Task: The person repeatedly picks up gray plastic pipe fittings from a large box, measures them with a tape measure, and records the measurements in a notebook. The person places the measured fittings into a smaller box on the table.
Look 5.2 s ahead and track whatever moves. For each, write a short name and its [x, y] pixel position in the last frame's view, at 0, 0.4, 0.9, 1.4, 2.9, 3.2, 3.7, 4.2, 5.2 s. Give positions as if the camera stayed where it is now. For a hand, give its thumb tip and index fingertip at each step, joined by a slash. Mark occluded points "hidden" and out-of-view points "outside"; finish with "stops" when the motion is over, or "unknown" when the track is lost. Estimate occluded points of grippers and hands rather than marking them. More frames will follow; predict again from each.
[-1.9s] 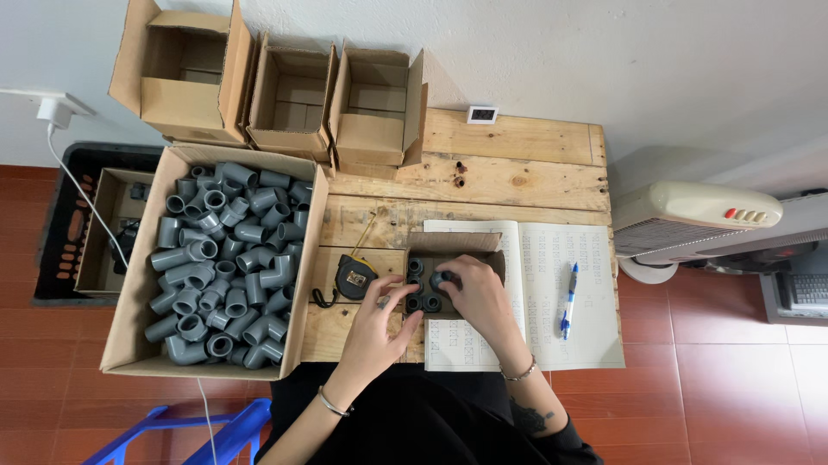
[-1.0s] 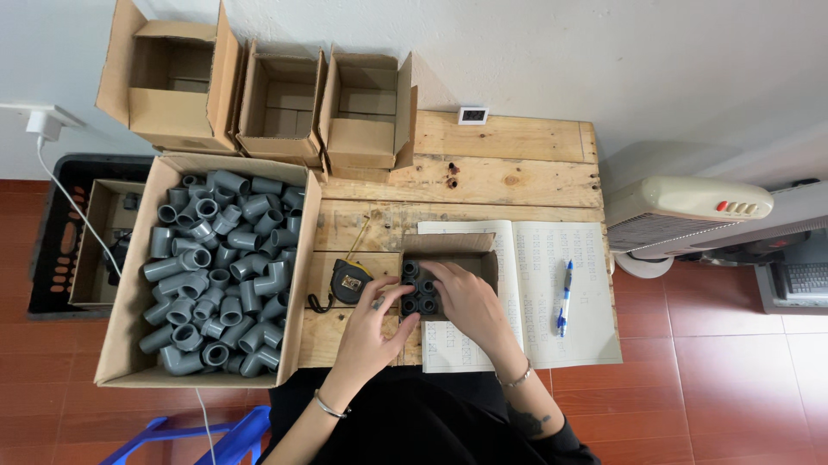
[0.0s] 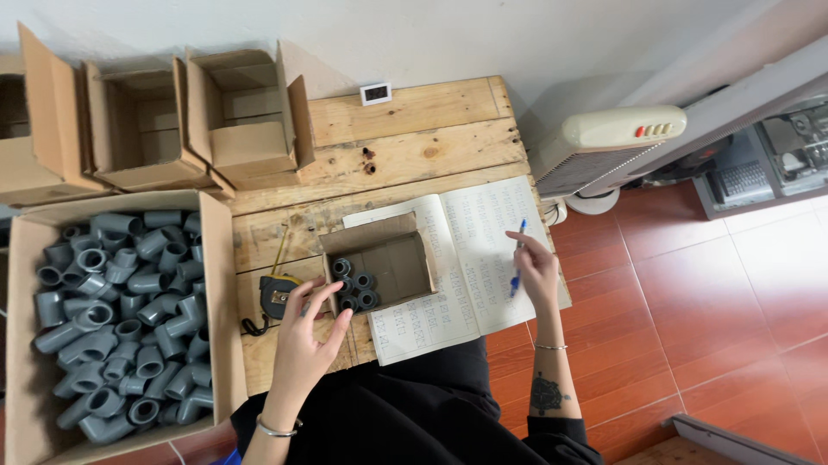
blue and white pen: [517, 258] [580, 250] [570, 264] [578, 268] [489, 268] stops
gray plastic pipe fitting: hidden hidden hidden hidden hidden hidden [85, 316] [222, 314] [362, 263]
left hand: [347, 313]/[342, 286] [349, 314]/[343, 286] [349, 315]/[343, 286] [348, 315]/[342, 287] [343, 316]/[337, 289] [304, 328]/[301, 301] [111, 324]/[83, 303] [227, 325]/[203, 305] [310, 306]/[283, 276]
right hand: [519, 250]/[506, 237] [555, 247]/[551, 241] [552, 246]/[553, 269] [556, 243]/[555, 253] [529, 247]/[514, 240] [461, 257]/[442, 259] [373, 279]/[352, 287] [348, 293]/[324, 297] [368, 272]/[361, 252]

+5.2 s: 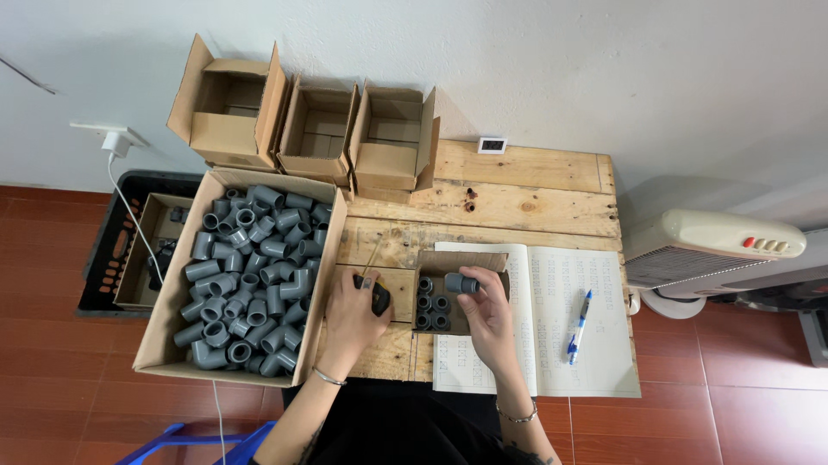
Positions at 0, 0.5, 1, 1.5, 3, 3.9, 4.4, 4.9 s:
black and yellow tape measure: [375, 297] [383, 318] [439, 360] [441, 359] [441, 361] [440, 361] [439, 360] [448, 366]
left hand: [390, 311]/[376, 277] [398, 342]/[387, 289] [451, 393]/[449, 321] [451, 392]/[449, 319] [452, 395]/[448, 317] [452, 394]/[448, 318] [451, 393]/[446, 317] [457, 403]/[453, 323]

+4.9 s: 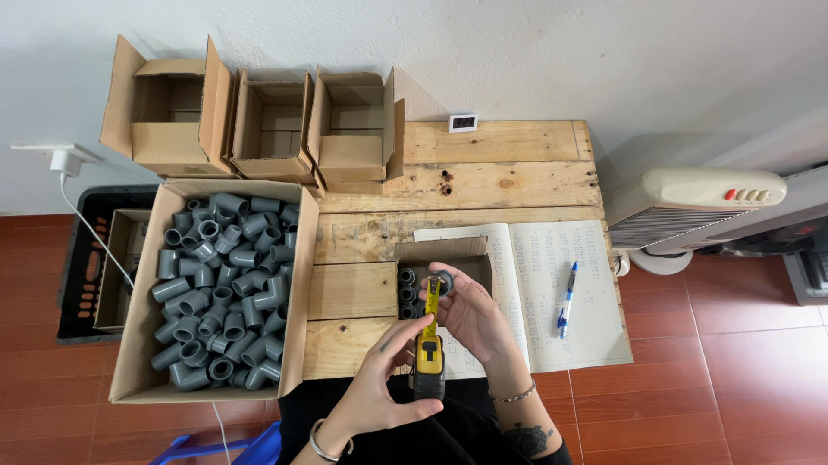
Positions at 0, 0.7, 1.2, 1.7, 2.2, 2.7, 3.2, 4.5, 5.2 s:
right hand: [457, 280]/[433, 266] [456, 281]/[434, 264] [456, 281]/[435, 264] [447, 290]/[447, 264] [444, 292]/[444, 266] [444, 292]/[443, 266] [444, 291]/[443, 265] [437, 290]/[440, 270] [437, 291]/[439, 271]

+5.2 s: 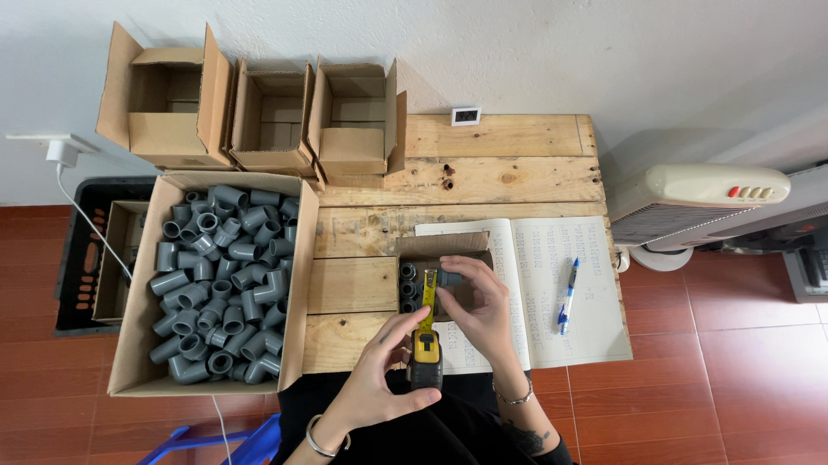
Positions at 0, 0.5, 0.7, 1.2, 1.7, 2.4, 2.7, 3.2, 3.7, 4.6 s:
blue and white pen: [568, 296] [568, 296] [568, 296] [568, 296] [568, 296] [568, 296] [568, 296] [568, 296] [568, 296] [647, 316]
black and yellow tape measure: [426, 358] [423, 358] [395, 340] [357, 296] [348, 292] stops
gray plastic pipe fitting: [448, 278] [444, 279] [444, 272] [456, 269] [441, 265] [426, 272] stops
left hand: [439, 389]/[431, 309] [438, 390]/[429, 308] [412, 372]/[401, 298] [373, 309]/[360, 267] [400, 316]/[398, 286] [406, 323]/[401, 293] [407, 323]/[401, 292] [409, 321]/[402, 292] [415, 318]/[409, 287] [415, 317]/[410, 285]
right hand: [438, 288]/[440, 268] [435, 291]/[438, 269] [436, 286]/[443, 264] [457, 275]/[451, 255] [440, 273]/[438, 253] [435, 278]/[422, 264] [434, 276]/[419, 261] [455, 275]/[449, 256] [562, 290]/[581, 263] [628, 299]/[625, 303]

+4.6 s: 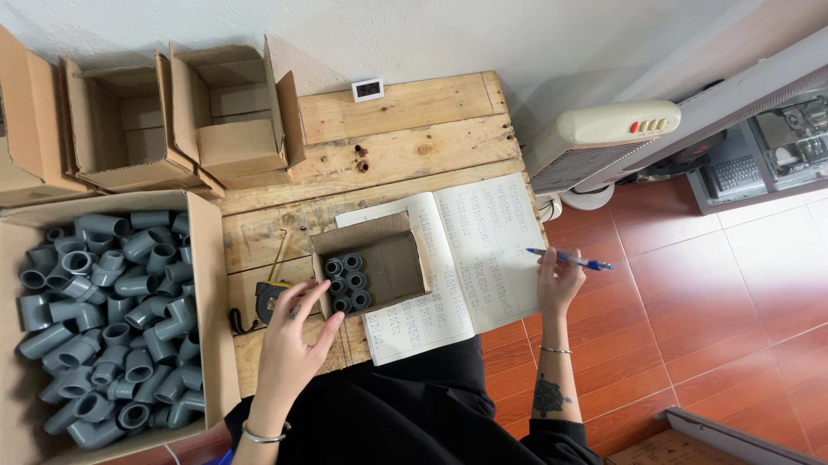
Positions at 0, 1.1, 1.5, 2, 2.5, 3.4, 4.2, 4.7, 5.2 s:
blue and white pen: [569, 260] [509, 259] [509, 258] [503, 262] stops
black and yellow tape measure: [272, 301] [272, 301] [272, 301] [272, 301] [272, 301] [272, 301] [280, 302] [272, 317] [349, 347]
gray plastic pipe fitting: [78, 262] [78, 262] [78, 262] [78, 262] [74, 264] [297, 310] [354, 249] [358, 250] [353, 257]
left hand: [338, 316]/[328, 283] [339, 318]/[327, 284] [338, 319]/[327, 284] [320, 327]/[306, 293] [89, 283]/[75, 263] [295, 334]/[271, 320] [304, 313]/[276, 279] [303, 333]/[258, 283] [368, 380]/[348, 306]
right hand: [551, 247]/[549, 252] [527, 254]/[510, 238] [527, 253]/[509, 241] [428, 261]/[423, 250] [347, 291]/[330, 277] [310, 318]/[296, 287] [353, 265]/[352, 240] [356, 264]/[357, 240] [354, 268]/[347, 246]

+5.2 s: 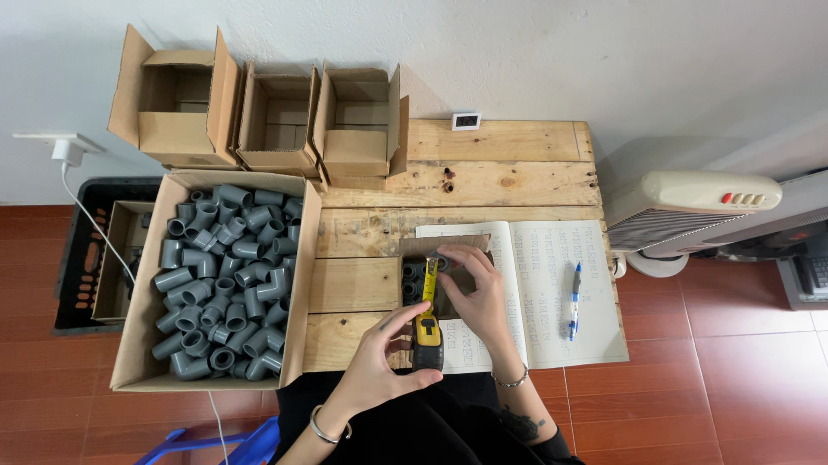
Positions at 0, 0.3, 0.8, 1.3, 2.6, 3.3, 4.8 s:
black and yellow tape measure: [427, 341] [429, 340] [428, 339] [428, 339] [434, 342] [433, 341] [443, 346]
gray plastic pipe fitting: [439, 264] [439, 264] [438, 263] [439, 263] [446, 262] [446, 262] [456, 266]
left hand: [441, 375]/[431, 305] [442, 372]/[435, 305] [440, 369]/[434, 304] [440, 368]/[433, 304] [446, 371]/[438, 303] [445, 370]/[437, 303] [455, 377]/[452, 309]
right hand: [439, 273]/[438, 252] [443, 273]/[438, 254] [443, 273]/[437, 253] [443, 273]/[438, 253] [449, 273]/[443, 252] [448, 273]/[443, 254] [469, 265]/[452, 253]

